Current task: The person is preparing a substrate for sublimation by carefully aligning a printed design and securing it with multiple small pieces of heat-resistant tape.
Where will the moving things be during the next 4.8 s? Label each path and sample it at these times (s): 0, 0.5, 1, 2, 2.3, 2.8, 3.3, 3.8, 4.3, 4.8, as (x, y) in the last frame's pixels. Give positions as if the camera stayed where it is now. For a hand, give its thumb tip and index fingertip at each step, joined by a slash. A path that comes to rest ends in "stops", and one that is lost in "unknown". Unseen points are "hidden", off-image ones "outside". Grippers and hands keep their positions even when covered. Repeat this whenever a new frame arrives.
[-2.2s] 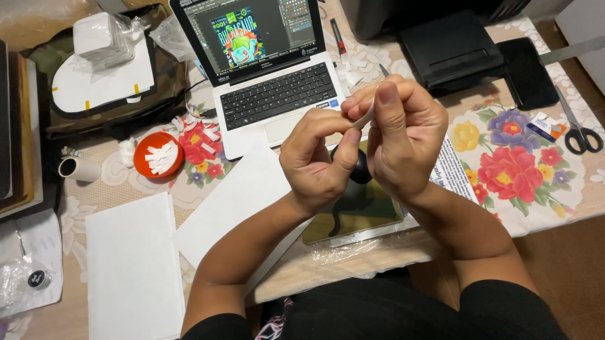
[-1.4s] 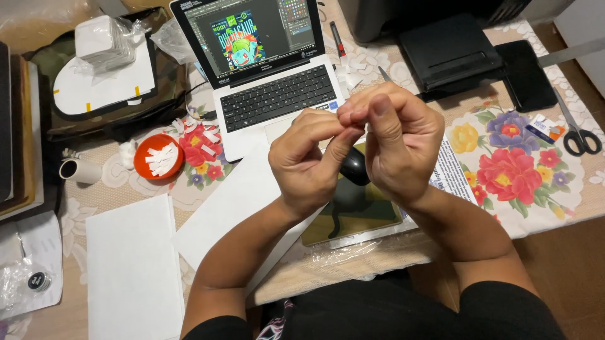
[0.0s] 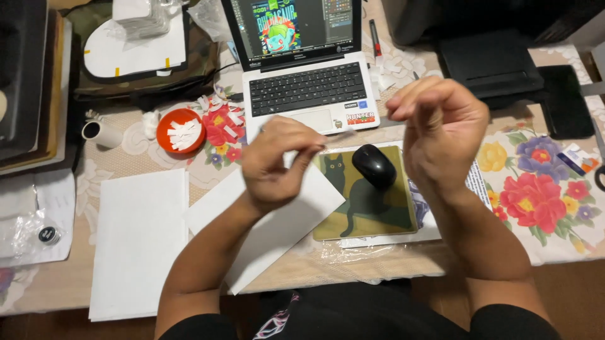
white paper-covered sheet: (265, 219) (265, 219) (265, 219) (263, 207) (257, 179) (295, 74) (239, 80) (205, 94) stops
small white tape strip: (338, 140) (179, 130) (180, 131) hidden hidden hidden hidden hidden hidden hidden
left hand: (320, 147)/(320, 143) (169, 131)/(160, 144) (181, 131)/(162, 135) (254, 182)/(246, 165) (239, 160)/(237, 142) (307, 239)/(308, 185) (314, 141)/(304, 183) (341, 139)/(329, 129) (340, 138)/(329, 131) (332, 148)/(334, 130)
right hand: (426, 105)/(414, 105) (443, 78)/(439, 94) (322, 170)/(325, 158) (305, 177)/(305, 138) (306, 143)/(300, 136) (391, 66)/(389, 50) (364, 100)/(406, 73) (353, 136)/(384, 139) (353, 135)/(385, 139) (350, 142)/(368, 138)

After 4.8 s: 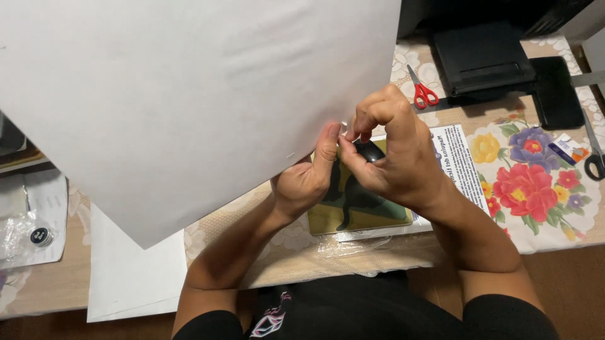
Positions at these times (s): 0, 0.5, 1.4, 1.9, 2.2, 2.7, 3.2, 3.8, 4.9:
white paper-covered sheet: (194, 90) (200, 79) (288, 79) (282, 86) (199, 86) (291, 168) (317, 214) stops
small white tape strip: (344, 126) (339, 129) (376, 137) (376, 145) (375, 150) (409, 103) (369, 99) (346, 120) (348, 140)
left hand: (326, 140)/(328, 122) (333, 127)/(331, 122) (304, 115)/(295, 106) (288, 134)/(283, 116) (255, 137)/(244, 125) (282, 219)/(277, 187) (264, 232)/(245, 225) (219, 131)/(221, 142) (324, 146)/(329, 141)
right hand: (344, 132)/(362, 127) (341, 130)/(366, 126) (334, 157)/(350, 182) (341, 142)/(353, 164) (374, 161)/(408, 202) (408, 110)/(476, 124) (368, 101)/(427, 74) (343, 125)/(382, 90) (338, 146)/(375, 118)

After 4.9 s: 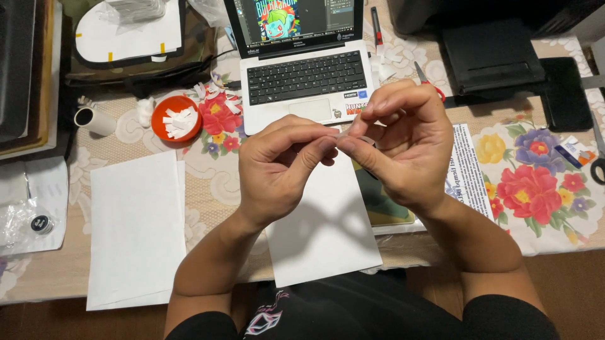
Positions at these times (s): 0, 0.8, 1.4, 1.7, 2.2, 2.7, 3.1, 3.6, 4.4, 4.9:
small white tape strip: (354, 137) (355, 136) (361, 134) (366, 143) (363, 137) (358, 137) (361, 138) (348, 135) (355, 135) (356, 132)
left hand: (329, 142)/(335, 138) (335, 149)/(339, 145) (341, 154)/(347, 152) (347, 158)/(349, 154) (346, 158)/(346, 151) (338, 151)/(342, 149) (336, 146)/(340, 145) (320, 139)/(326, 144) (338, 147)/(337, 144) (340, 146)/(338, 145)
right hand: (343, 143)/(383, 115) (347, 149)/(388, 120) (353, 151)/(399, 123) (351, 148)/(403, 131) (351, 151)/(402, 121) (346, 148)/(389, 108) (349, 143)/(390, 112) (339, 159)/(362, 124) (356, 140)/(369, 135) (361, 133)/(380, 131)

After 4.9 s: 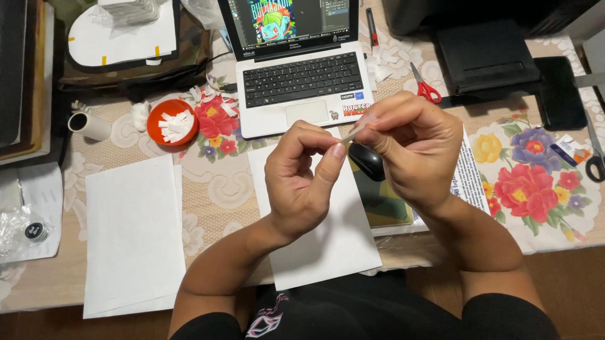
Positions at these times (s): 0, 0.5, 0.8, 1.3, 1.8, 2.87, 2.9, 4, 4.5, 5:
small white tape strip: (354, 133) (352, 137) (353, 136) (361, 130) (367, 139) (374, 144) (372, 142) (364, 122) (192, 109) (172, 123)
left hand: (338, 148)/(336, 147) (337, 149)/(334, 148) (332, 151)/(328, 151) (341, 153)/(335, 155) (346, 156)/(341, 158) (360, 160)/(357, 160) (359, 160)/(357, 160) (347, 145)/(347, 146) (187, 115)/(186, 112) (162, 125)/(164, 118)
right hand: (359, 134)/(378, 132) (369, 122)/(393, 120) (380, 171)/(383, 90) (354, 136)/(387, 110) (381, 120)/(399, 114) (383, 105)/(365, 147) (383, 102)/(364, 145) (362, 120)/(362, 141) (378, 80)/(370, 98) (329, 126)/(332, 123)

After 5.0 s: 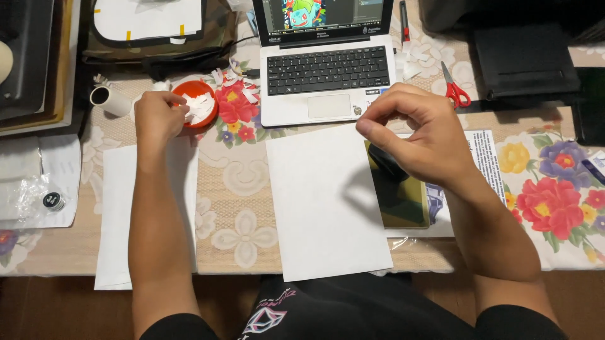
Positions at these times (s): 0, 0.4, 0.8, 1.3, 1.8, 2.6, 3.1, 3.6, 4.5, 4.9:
white paper-covered sheet: (327, 202) (327, 202) (327, 202) (327, 202) (342, 191) (295, 52) (290, 33) (303, 45) (304, 44) (333, 48)
small white tape strip: hidden hidden hidden hidden hidden hidden (377, 134) (379, 146) (369, 146) (368, 154)
left hand: (183, 107)/(184, 101) (266, 149)/(257, 145) (289, 155)/(277, 138) (313, 161)/(299, 135) (351, 174)/(336, 135) (356, 124)/(345, 97) (346, 119)/(343, 110) (357, 122)/(360, 109) (341, 116)/(334, 99) (331, 100)/(323, 66)
right hand: (360, 124)/(363, 122) (353, 140)/(359, 122) (347, 141)/(351, 107) (349, 148)/(350, 114) (370, 118)/(369, 118) (418, 96)/(417, 89) (393, 143)/(425, 158) (383, 151)/(405, 158) (381, 138)/(398, 159) (369, 171)/(373, 161)

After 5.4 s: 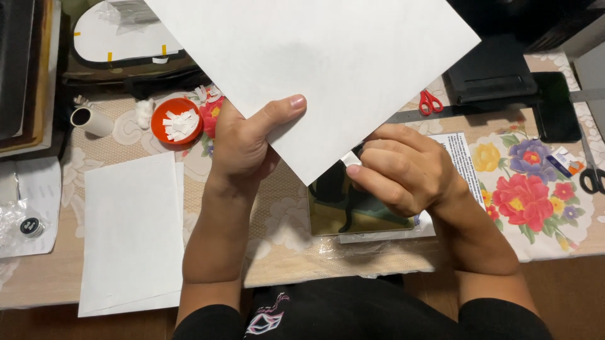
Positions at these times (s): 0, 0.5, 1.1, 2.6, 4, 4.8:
white paper-covered sheet: (312, 57) (366, 55) (377, 56) (279, 211) (309, 201) (309, 201)
small white tape strip: (351, 160) hidden hidden (391, 103) (475, 67) (476, 70)
left hand: (300, 102)/(302, 78) (312, 104)/(322, 77) (315, 115)/(323, 70) (317, 254)/(320, 238) (380, 86)/(378, 74) (386, 68)/(389, 53)
right hand: (348, 182)/(351, 172) (370, 162)/(365, 171) (366, 153)/(367, 163) (382, 115)/(415, 86) (460, 72)/(520, 43) (460, 71)/(517, 45)

